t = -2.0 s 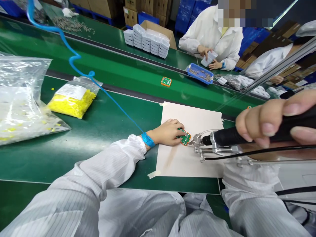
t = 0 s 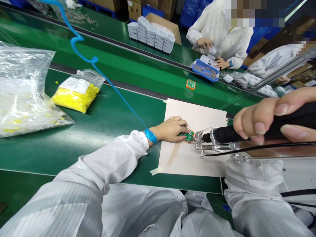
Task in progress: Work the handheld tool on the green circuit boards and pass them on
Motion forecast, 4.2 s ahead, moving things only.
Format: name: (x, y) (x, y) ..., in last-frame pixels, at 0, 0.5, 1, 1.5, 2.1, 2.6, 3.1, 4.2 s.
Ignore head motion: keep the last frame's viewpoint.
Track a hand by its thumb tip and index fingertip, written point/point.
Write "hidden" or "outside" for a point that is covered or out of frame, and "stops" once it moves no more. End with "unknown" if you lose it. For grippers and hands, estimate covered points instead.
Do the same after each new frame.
black electric screwdriver: (257, 128) (275, 133) (271, 128) (256, 125) (256, 126) (277, 127) outside outside
green circuit board in orange case: (189, 136) (190, 137) (193, 137) (189, 138) (189, 138) (190, 139) (188, 96) (229, 99)
left hand: (184, 138)/(189, 134) (184, 138)/(188, 134) (190, 146)/(191, 134) (190, 148)/(189, 137) (191, 147)/(189, 137) (188, 147)/(186, 135) (181, 115)/(185, 103) (196, 131)/(185, 136)
right hand: (281, 127)/(285, 116) (262, 134)/(266, 120) outside (285, 122)/(286, 107) (274, 127)/(279, 116) (304, 131)/(290, 116) outside outside

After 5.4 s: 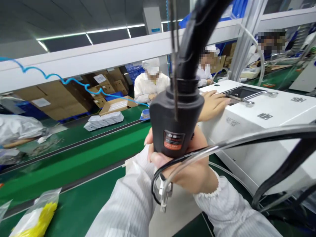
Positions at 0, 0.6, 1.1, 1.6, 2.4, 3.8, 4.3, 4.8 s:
black electric screwdriver: (174, 125) (151, 126) (152, 128) (150, 129) (150, 130) stops
right hand: (139, 175)/(159, 133) (136, 137)/(148, 119) (139, 134)/(152, 123) (141, 133)/(152, 121) (141, 134)/(151, 126) (139, 135)/(149, 127) (140, 134)/(148, 127) (141, 133)/(149, 127)

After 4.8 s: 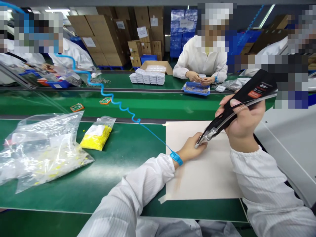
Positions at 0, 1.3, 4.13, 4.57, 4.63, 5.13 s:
black electric screwdriver: (242, 101) (231, 107) hidden (251, 132) (243, 132) (225, 134)
green circuit board in orange case: (105, 101) (105, 101) (190, 154) (191, 160) (190, 160) (188, 160)
left hand: (206, 144)/(206, 137) (204, 140)/(205, 135) (190, 156)/(187, 147) (191, 167)/(190, 155) (191, 167)/(190, 155) (193, 168)/(193, 156)
right hand: (230, 99)/(238, 96) (220, 109)/(225, 100) unknown

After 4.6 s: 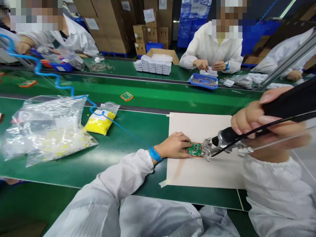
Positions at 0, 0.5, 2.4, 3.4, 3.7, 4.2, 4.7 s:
black electric screwdriver: (259, 122) (239, 123) hidden (225, 117) (221, 119) (217, 118) (213, 117)
green circuit board in orange case: (127, 96) (127, 96) (151, 99) stops
left hand: (193, 158)/(193, 148) (195, 160)/(195, 149) (158, 102)/(154, 98) (158, 99)/(154, 96) stops
right hand: (264, 120)/(270, 101) (239, 124)/(242, 108) unknown

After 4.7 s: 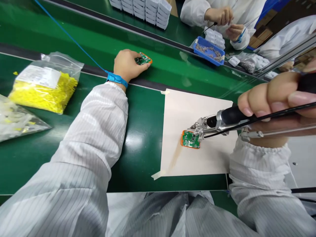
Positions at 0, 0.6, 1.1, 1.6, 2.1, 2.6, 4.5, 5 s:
black electric screwdriver: (257, 107) (257, 115) (261, 129) (268, 151) hidden hidden hidden hidden
green circuit board in orange case: (144, 60) (144, 60) (144, 60) (142, 58) (143, 58) (168, 102) (160, 161) (191, 106)
left hand: (150, 65)/(142, 58) (150, 64)/(142, 58) (154, 61)/(141, 58) (152, 59)/(141, 57) (153, 61)/(141, 56) (171, 112)/(169, 100) (161, 173)/(165, 157) (192, 118)/(191, 108)
right hand: (285, 104)/outside (282, 106)/(308, 91) unknown

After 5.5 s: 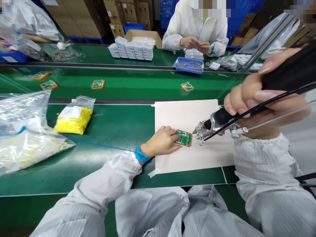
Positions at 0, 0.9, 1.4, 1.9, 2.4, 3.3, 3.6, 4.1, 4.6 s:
black electric screwdriver: (252, 99) (228, 108) (242, 118) (238, 101) (229, 104) (251, 99) (249, 99) (257, 110) (250, 113)
left hand: (181, 147)/(179, 138) (182, 145)/(184, 137) (182, 145)/(183, 137) (182, 146)/(183, 135) (183, 147)/(183, 136) (182, 147)/(182, 134) (183, 146)/(184, 134) (184, 140)/(181, 143) (167, 114)/(166, 116)
right hand: (252, 96)/(275, 69) (232, 112)/(236, 96) (221, 133)/(222, 122) (244, 100)/(249, 91) (229, 104)/(239, 100) (250, 101)/(257, 83) (248, 103)/(259, 82) (273, 107)/(279, 90) (280, 91)/(290, 90)

